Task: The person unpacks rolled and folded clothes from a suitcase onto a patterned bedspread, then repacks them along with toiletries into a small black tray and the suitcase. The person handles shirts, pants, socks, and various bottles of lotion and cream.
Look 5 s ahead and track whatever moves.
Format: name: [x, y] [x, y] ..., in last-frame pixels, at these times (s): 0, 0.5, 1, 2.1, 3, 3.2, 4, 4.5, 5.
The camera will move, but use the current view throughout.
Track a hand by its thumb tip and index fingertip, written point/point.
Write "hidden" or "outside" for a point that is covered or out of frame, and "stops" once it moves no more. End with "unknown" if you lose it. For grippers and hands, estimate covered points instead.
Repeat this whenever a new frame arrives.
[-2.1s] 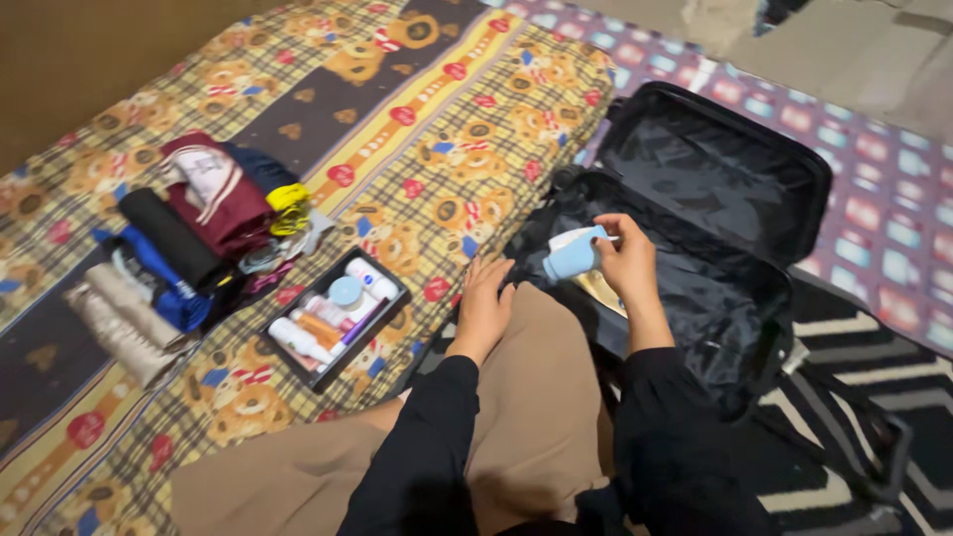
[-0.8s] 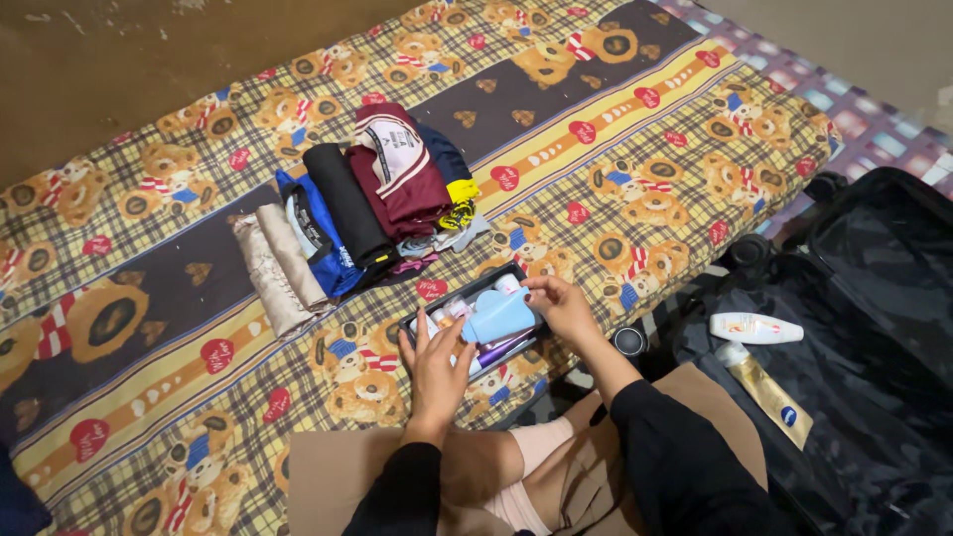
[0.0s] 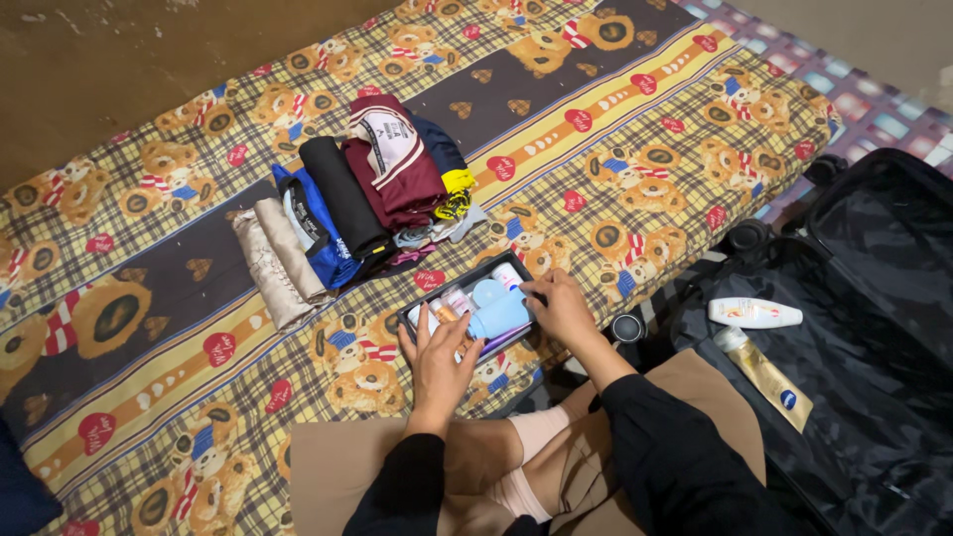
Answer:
white lotion bottle: [755, 313] [755, 313] [755, 313] [745, 328] [767, 327] [761, 315] [534, 325] [494, 281] [486, 280]
left hand: [482, 342]/[468, 316] [486, 347]/[462, 313] [572, 343]/[556, 303] [711, 352]/[715, 313] [703, 354]/[708, 317] [692, 358]/[699, 321] [489, 342]/[475, 311] [452, 310]/[443, 287] [452, 308]/[440, 293]
right hand: [527, 302]/[524, 286] [533, 304]/[530, 288] [628, 308]/[622, 290] [743, 342]/[748, 325] [750, 334]/[759, 334] [748, 327]/[767, 330] [559, 310]/[565, 291] [531, 275]/[524, 239] [523, 275]/[519, 254]

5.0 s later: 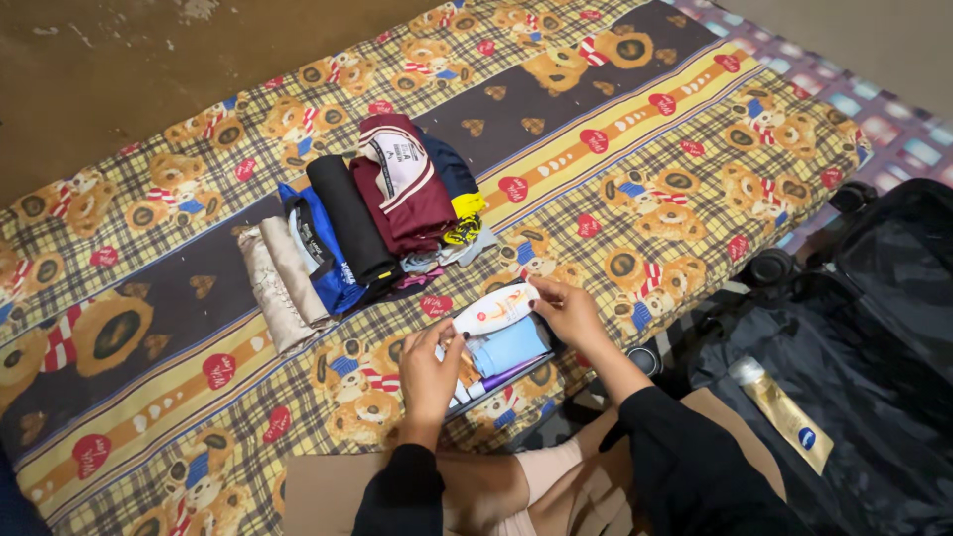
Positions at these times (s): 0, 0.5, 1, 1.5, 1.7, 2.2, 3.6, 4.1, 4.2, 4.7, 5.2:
white lotion bottle: [496, 310] [494, 310] [492, 306] [494, 311] [494, 311] [494, 312] [487, 346] stops
left hand: [460, 338]/[448, 321] [460, 338]/[448, 320] [463, 334]/[457, 325] [465, 339]/[461, 323] [466, 339]/[458, 320] [460, 340]/[453, 327] [451, 385]/[432, 356] [730, 414]/[721, 375] [764, 418]/[758, 381] [751, 403]/[747, 367] [730, 395]/[731, 359]
right hand: [534, 304]/[531, 281] [532, 309]/[527, 281] [534, 300]/[533, 291] [532, 308]/[530, 295] [532, 309]/[531, 293] [536, 308]/[532, 290] [576, 354]/[578, 329] [765, 409]/[762, 386] [779, 418]/[778, 396] [737, 429]/[762, 397] [763, 412]/[769, 402]

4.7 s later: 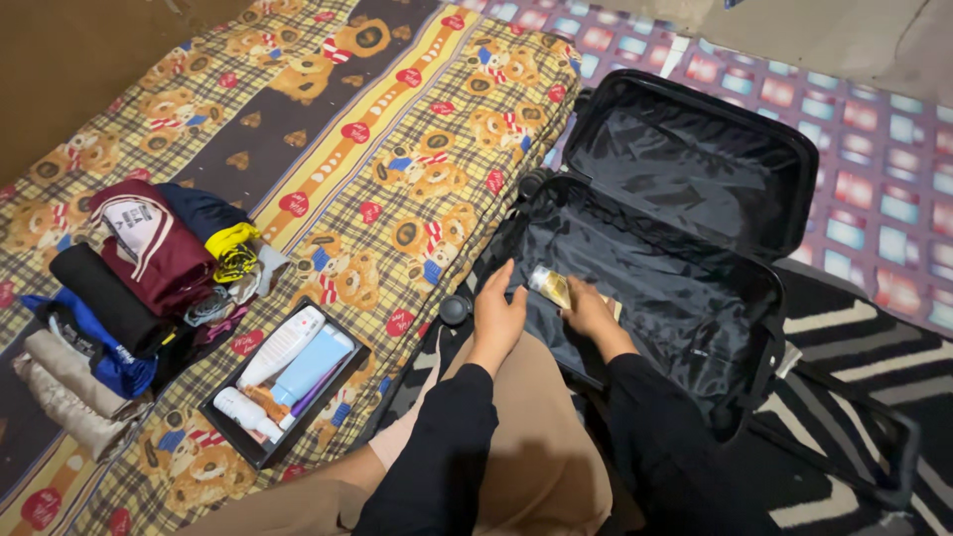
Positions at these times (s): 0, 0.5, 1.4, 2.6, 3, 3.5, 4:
light blue tube: [311, 366] [311, 366] [311, 366] [333, 343] [304, 354] [133, 426] [10, 479]
white lotion bottle: [281, 345] [281, 345] [281, 345] [308, 321] [277, 331] [86, 408] outside
gold Nivea tube: [570, 295] [527, 289] [218, 377] [254, 389] [218, 405] [20, 516] outside
small black toiletry tray: [286, 383] [286, 383] [286, 383] [312, 358] [285, 367] [106, 445] outside
left hand: [523, 287]/[511, 260] [502, 288]/[491, 260] [262, 402]/[253, 399] [252, 413]/[272, 406] [218, 428]/[237, 414] outside/[68, 519] outside
right hand: [563, 312]/[572, 277] [548, 289]/[553, 279] [298, 399]/[276, 366] [370, 321]/[366, 312] [342, 330]/[332, 319] [178, 389]/[163, 374] [66, 432]/[57, 418]

